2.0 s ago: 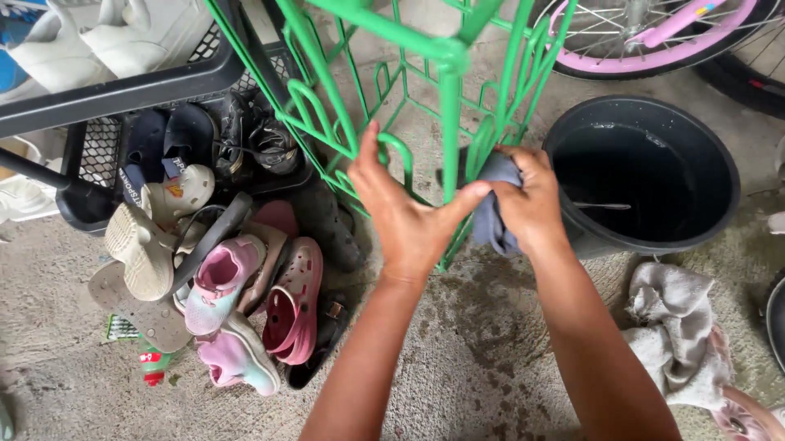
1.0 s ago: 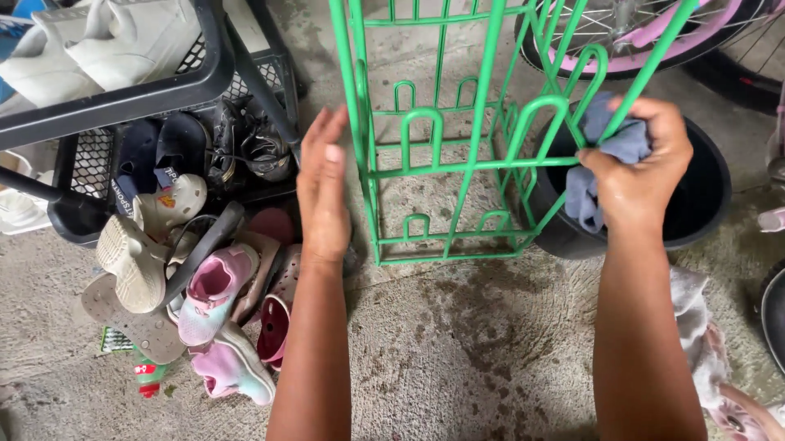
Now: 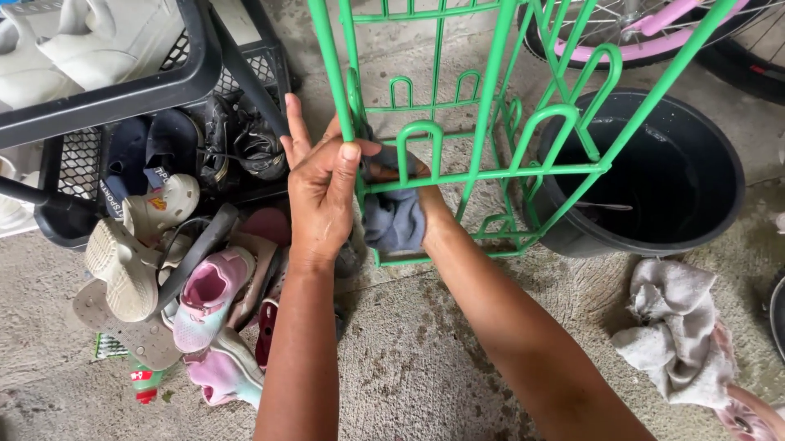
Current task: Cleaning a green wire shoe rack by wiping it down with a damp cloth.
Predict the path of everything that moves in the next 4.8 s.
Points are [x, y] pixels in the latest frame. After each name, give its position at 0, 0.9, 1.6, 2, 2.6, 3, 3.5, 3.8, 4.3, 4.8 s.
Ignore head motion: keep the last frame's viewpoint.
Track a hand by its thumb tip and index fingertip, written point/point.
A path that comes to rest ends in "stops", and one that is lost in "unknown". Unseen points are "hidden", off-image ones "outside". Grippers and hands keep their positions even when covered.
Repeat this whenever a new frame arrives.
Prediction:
green wire shoe rack: [464, 123] [475, 120] [475, 119] [472, 121] [476, 114] [469, 123] [439, 114] [429, 122] [434, 128] [442, 114]
blue-gray cloth: [392, 211] [404, 249] [400, 230] [500, 238] [504, 221] [495, 226] [483, 224] [509, 242] [583, 196] [476, 219]
left hand: [353, 145]/[381, 151] [354, 143]/[381, 152] [355, 144]/[381, 153] [348, 149]/[375, 171] [352, 151]/[378, 158] [364, 176]/[380, 153] [310, 135]/[305, 115] [297, 138]/[302, 113] [300, 131]/[296, 115] [400, 122]/[353, 58]
right hand: [366, 164]/[367, 157] [383, 240]/[371, 221] [381, 211]/[384, 193] [562, 203]/[528, 199] [511, 207]/[517, 200] [494, 243]/[521, 212] [466, 217]/[488, 214] [500, 241]/[514, 225] [567, 164]/[570, 150] [460, 210]/[476, 173]

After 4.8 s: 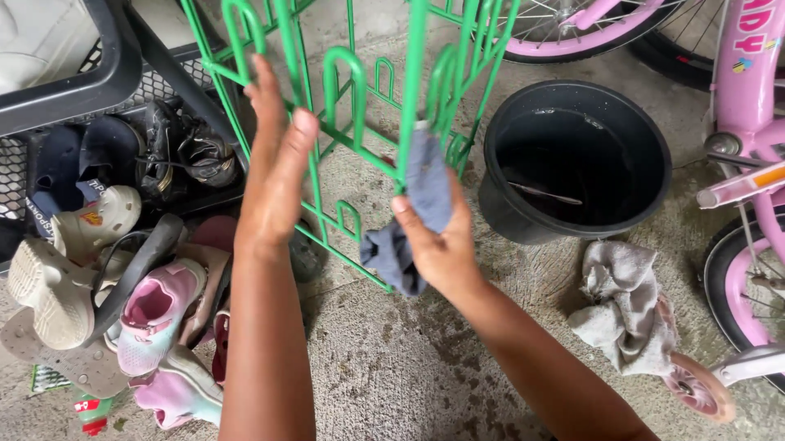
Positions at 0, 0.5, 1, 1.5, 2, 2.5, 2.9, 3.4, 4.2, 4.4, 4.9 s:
green wire shoe rack: [362, 110] [341, 112] [357, 173] [337, 192] [310, 191] [301, 192] [307, 188] [323, 190] [344, 184] [342, 176] [349, 175]
blue-gray cloth: [411, 214] [445, 210] [514, 194] [457, 215] [435, 203] [441, 207] [445, 238] [439, 236] [443, 240] [440, 243] [458, 241]
left hand: [305, 118]/[266, 55] [340, 148]/[290, 78] [148, 116]/[101, 38] [154, 158]/[142, 62] [171, 161]/[176, 86] [176, 157]/[180, 92] [155, 131]/[164, 80] [184, 116]/[196, 115] [214, 126]/[226, 92] [198, 107]/[201, 107] [197, 97]/[201, 98]
right hand: [394, 206]/[408, 168] [460, 198]/[465, 167] [525, 154]/[520, 150] [468, 190]/[471, 174] [426, 166]/[429, 178] [433, 172]/[433, 191] [446, 202]/[451, 209] [452, 180]/[438, 186] [460, 197]/[448, 205] [468, 198]/[457, 202] [437, 206]/[433, 201]

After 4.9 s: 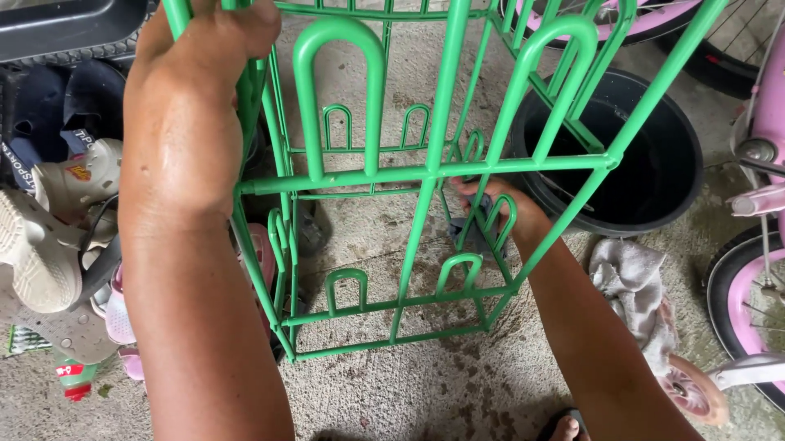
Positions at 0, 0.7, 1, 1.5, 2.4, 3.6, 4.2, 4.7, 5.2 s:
green wire shoe rack: [417, 141] [404, 146] [404, 140] [399, 132] [382, 159] [371, 130] [381, 122] stops
blue-gray cloth: [476, 227] [489, 228] [490, 220] [473, 250] [608, 258] [419, 213] [359, 174] [340, 175] [330, 189]
left hand: [254, 22]/[250, 27] [261, 77]/outside [257, 85]/outside [247, 63]/outside [189, 16]/[169, 50] [217, 70]/[228, 2] [228, 76]/[243, 13] [233, 77]/[247, 20] [225, 74]/[246, 24]
right hand: [458, 188]/[453, 183] [505, 181]/[501, 197] [481, 188]/[477, 187] [483, 201]/[474, 210] [656, 220]/[622, 221] [402, 157]/[402, 129] [342, 134]/[332, 108] [344, 168]/[330, 160] [327, 161]/[324, 165]

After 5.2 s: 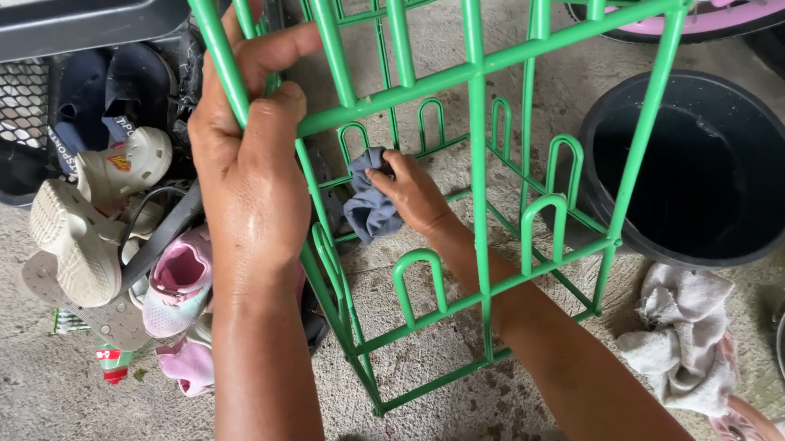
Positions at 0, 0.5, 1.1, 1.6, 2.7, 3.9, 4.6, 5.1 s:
green wire shoe rack: [454, 159] [454, 176] [451, 178] [469, 171] [467, 146] [479, 126] [473, 120] [410, 129]
blue-gray cloth: [372, 198] [417, 219] [382, 228] [449, 248] [468, 232] [402, 245] [451, 309] [610, 288]
left hand: [283, 97]/[310, 36] [285, 102]/[321, 49] [288, 114]/[330, 68] [275, 76]/[309, 37] [321, 72]/outside [346, 143]/[376, 148] [348, 138]/[368, 147] [259, 140]/[288, 156]
right hand: [371, 169]/[367, 172] [462, 195]/[461, 175] [417, 221]/[413, 224] [481, 242]/[456, 231] [475, 220]/[476, 201] [404, 232]/[390, 226] [441, 325]/[442, 322] [587, 260]/[582, 257]

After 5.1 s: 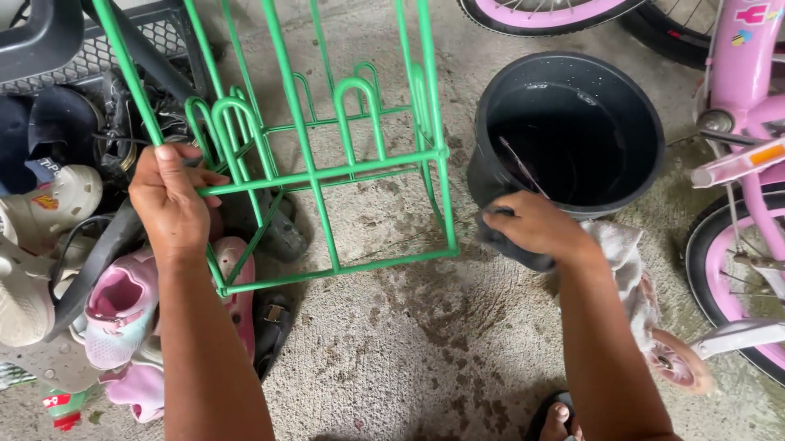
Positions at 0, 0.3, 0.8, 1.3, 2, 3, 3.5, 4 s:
green wire shoe rack: [307, 123] [317, 122] [323, 132] [328, 132] [326, 135] [348, 69] [357, 57] [336, 54]
blue-gray cloth: [509, 239] [457, 241] [445, 205] [425, 176] [438, 219] [416, 235] [453, 185] [547, 142]
left hand: [159, 145]/[196, 159] [168, 143]/[206, 157] [173, 148]/[213, 155] [182, 164]/[223, 166] [187, 162]/[225, 164] [284, 188]/[304, 191] [312, 204]/[290, 179] [269, 187]/[262, 174]
right hand: [484, 217]/[486, 218] [434, 232]/[430, 226] [439, 177]/[442, 175] [412, 175]/[414, 177] [429, 213]/[426, 196] [411, 242]/[419, 212] [455, 224]/[455, 214] [549, 203]/[531, 195]

